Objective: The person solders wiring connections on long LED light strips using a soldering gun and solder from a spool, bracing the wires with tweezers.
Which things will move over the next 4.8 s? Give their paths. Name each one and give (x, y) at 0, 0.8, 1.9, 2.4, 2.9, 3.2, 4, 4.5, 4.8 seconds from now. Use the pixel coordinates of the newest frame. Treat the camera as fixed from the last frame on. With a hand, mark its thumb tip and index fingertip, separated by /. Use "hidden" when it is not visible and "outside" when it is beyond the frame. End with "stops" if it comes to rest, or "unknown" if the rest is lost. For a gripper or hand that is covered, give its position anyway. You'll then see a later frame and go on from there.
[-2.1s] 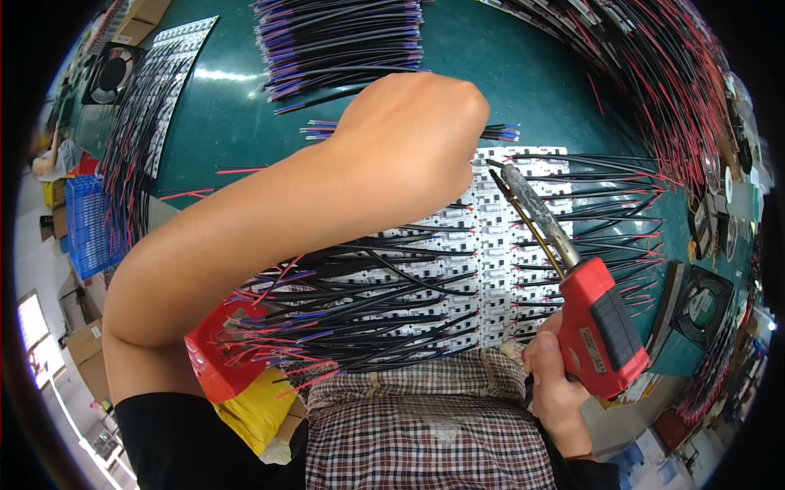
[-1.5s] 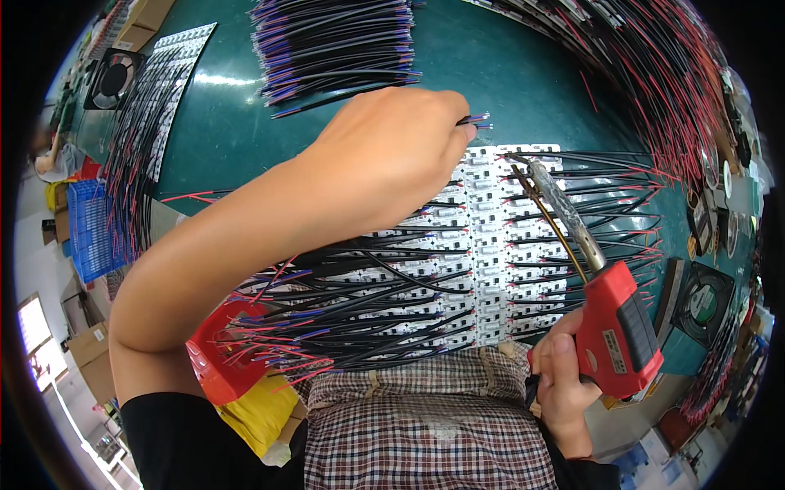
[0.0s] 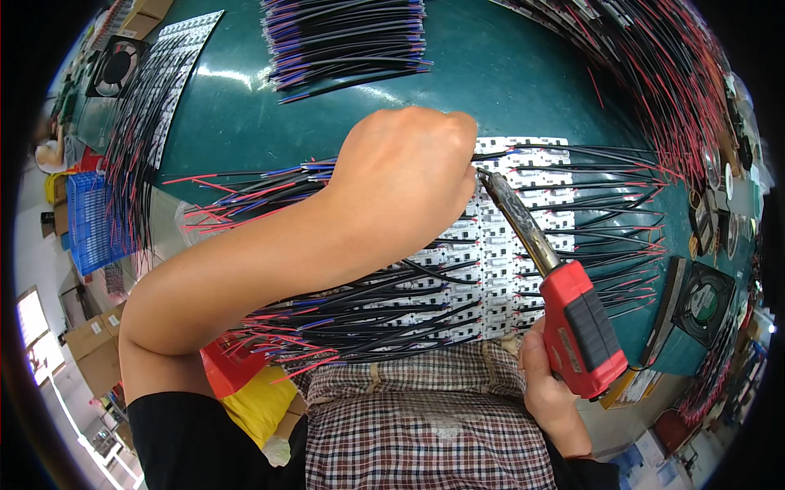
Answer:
red soldering gun: (568, 292) (570, 297) (594, 308) (583, 316) (565, 307) (565, 307) (565, 313) (577, 320) (591, 323)
small bunch of blue-tipped black wires: (481, 157) (488, 164) (475, 144) (477, 174) (484, 178) (487, 179) (491, 178) (492, 176) (483, 157)
left hand: (460, 164)/(443, 152) (464, 170)/(447, 160) (466, 162)/(450, 149) (465, 188)/(452, 171) (463, 188)/(442, 180) (463, 190)/(443, 181) (460, 188)/(444, 182) (461, 188)/(446, 181) (464, 188)/(447, 175)
right hand: (515, 340)/(527, 323) (514, 347)/(525, 334) (537, 350)/(556, 324) (529, 360)/(544, 329) (514, 353)/(526, 337) (514, 354)/(524, 339) (512, 359)/(522, 343) (520, 363)/(525, 345) (533, 363)/(550, 341)

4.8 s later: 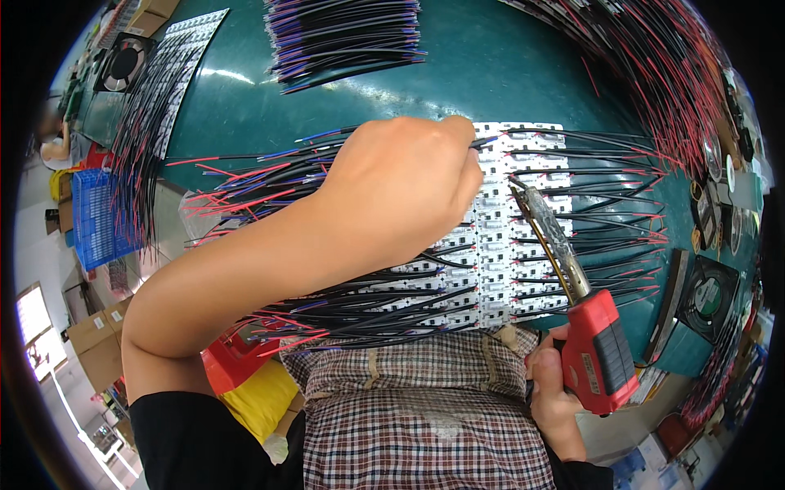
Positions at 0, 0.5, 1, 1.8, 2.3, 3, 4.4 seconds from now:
red soldering gun: (592, 315) (578, 329) (560, 317) (567, 322) (560, 323) (567, 320) (564, 334)
small bunch of blue-tipped black wires: (477, 143) (472, 190) (478, 189) (485, 189) (483, 177) (487, 172) hidden
left hand: (459, 174)/(442, 162) (466, 197)/(451, 185) (458, 198)/(441, 188) (458, 194)/(445, 186) (452, 193)/(443, 182) (450, 190)/(441, 181) (460, 219)/(447, 214)
right hand: (533, 356)/(550, 333) (518, 373)/(527, 354) (510, 359)/(523, 344) (515, 364)/(526, 345) (510, 364)/(520, 351) (516, 363)/(525, 345) (513, 374)/(525, 355)

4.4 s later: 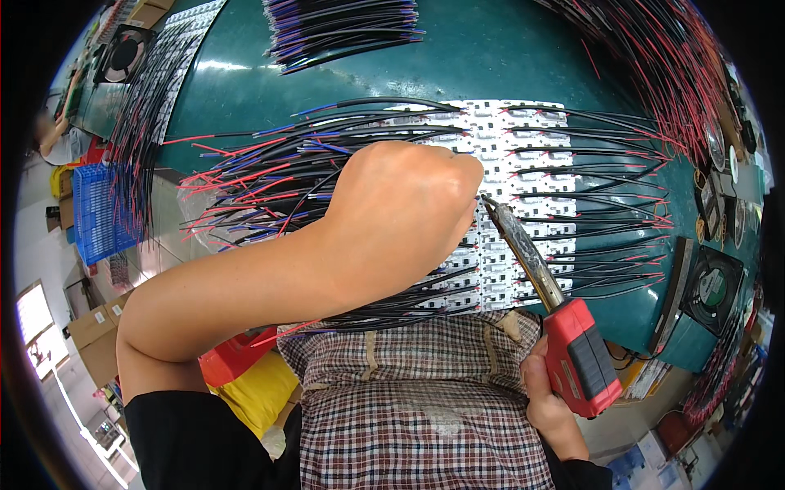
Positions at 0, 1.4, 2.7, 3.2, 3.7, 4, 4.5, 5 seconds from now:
red soldering gun: (569, 323) (565, 327) (614, 317) (611, 306) (612, 307) (616, 305) (619, 319) (594, 339)
thick bunch of blue-tipped black wires: hidden hidden (405, 58) (404, 60) (275, 3) (283, 10) outside (450, 225)
left hand: (462, 199)/(448, 194) (460, 195)/(450, 188) (368, 57)/(376, 36) (381, 66)/(383, 42) outside outside unknown
right hand: (517, 365)/(529, 344) (514, 366)/(524, 350) (571, 340)/(571, 337) (565, 334)/(566, 334) (564, 337)/(561, 342) (567, 336)/(565, 341) (569, 348)/(574, 339) (543, 368)/(546, 368)

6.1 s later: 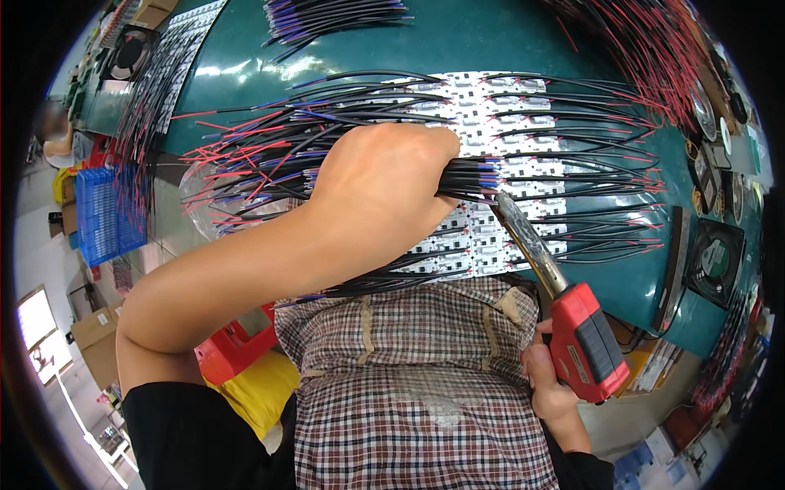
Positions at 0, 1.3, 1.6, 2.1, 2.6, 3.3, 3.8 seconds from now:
red soldering gun: (575, 310) (575, 311) (572, 307) (564, 308) (590, 319) (579, 328) (569, 314)
thick bunch of blue-tipped black wires: (454, 178) (480, 180) (475, 169) (485, 182) (478, 176) (460, 202) (472, 192)
left hand: (436, 194)/(431, 165) (450, 192)/(439, 173) (447, 196)/(440, 159) (452, 192)/(441, 175) (462, 193)/(454, 156) (445, 217)/(439, 192) (452, 205)/(441, 186)
right hand: (528, 348)/(535, 324) (518, 353)/(528, 336) (515, 352)/(526, 336) (514, 349)/(524, 333) (535, 353)/(543, 345) (524, 368)/(535, 342) (514, 356)/(524, 341)

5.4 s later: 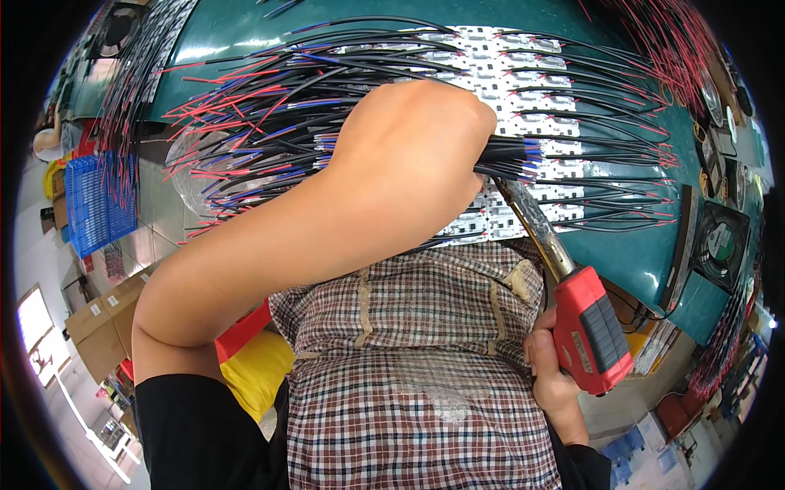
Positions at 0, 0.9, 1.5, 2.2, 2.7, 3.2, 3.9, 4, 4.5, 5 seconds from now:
red soldering gun: (580, 294) (608, 309) (590, 315) (575, 297) (582, 305) (575, 302) (604, 318) (605, 318) (580, 324) (575, 315)
thick bunch of blue-tipped black wires: (495, 157) (487, 122) (472, 176) (489, 171) (492, 164) (500, 175) (480, 138) (482, 136) (476, 206) (480, 193)
left hand: (460, 169)/(462, 140) (468, 157)/(457, 128) (458, 191)/(453, 170) (466, 186)/(454, 161) (468, 178)/(454, 156) (474, 188)/(459, 173) (481, 157)/(463, 140) (479, 151)/(467, 128) (460, 207)/(461, 185) (463, 204)/(458, 177)
right hand: (534, 332)/(540, 327) (552, 338)/(557, 339) (539, 350)/(545, 339) (520, 345)/(530, 324) (534, 343)/(540, 326) (518, 350)/(529, 325) (551, 345)/(553, 350) (552, 345)/(553, 352) (533, 359)/(543, 335) (520, 358)/(531, 343)

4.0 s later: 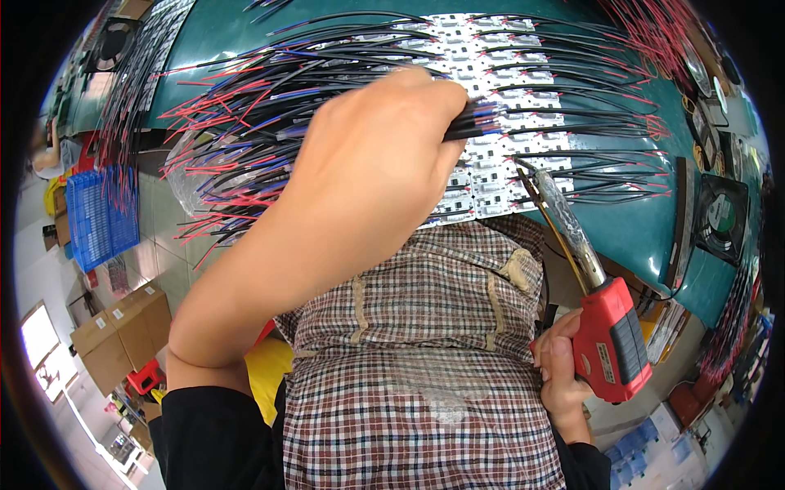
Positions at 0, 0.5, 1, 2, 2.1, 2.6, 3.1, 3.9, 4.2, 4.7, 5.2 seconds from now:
red soldering gun: (606, 303) (581, 312) (576, 304) (579, 304) (576, 302) (574, 304) (596, 310) (606, 326) (583, 323) (571, 309) (576, 314)
thick bunch of blue-tipped black wires: (461, 122) (462, 193) (466, 181) (484, 175) (483, 175) (491, 186) (492, 187) (468, 187) (471, 208) (481, 204) (489, 204)
left hand: (459, 137)/(446, 117) (447, 196)/(446, 174) (450, 193)/(442, 166) (457, 186)/(441, 175) (457, 182)/(444, 170) (455, 197)/(446, 178) (453, 194)/(445, 181) (464, 181)/(462, 167) (460, 213)/(449, 199) (464, 210)/(454, 193) (467, 215)/(452, 203)
right hand: (553, 334)/(555, 341) (536, 351)/(544, 325) (522, 350)/(532, 334) (526, 349)/(535, 334) (522, 350)/(532, 336) (525, 348)/(534, 330) (546, 344)/(549, 349) (551, 356)/(555, 353) (528, 363)/(535, 347) (523, 353)/(533, 338) (526, 355)/(535, 340)

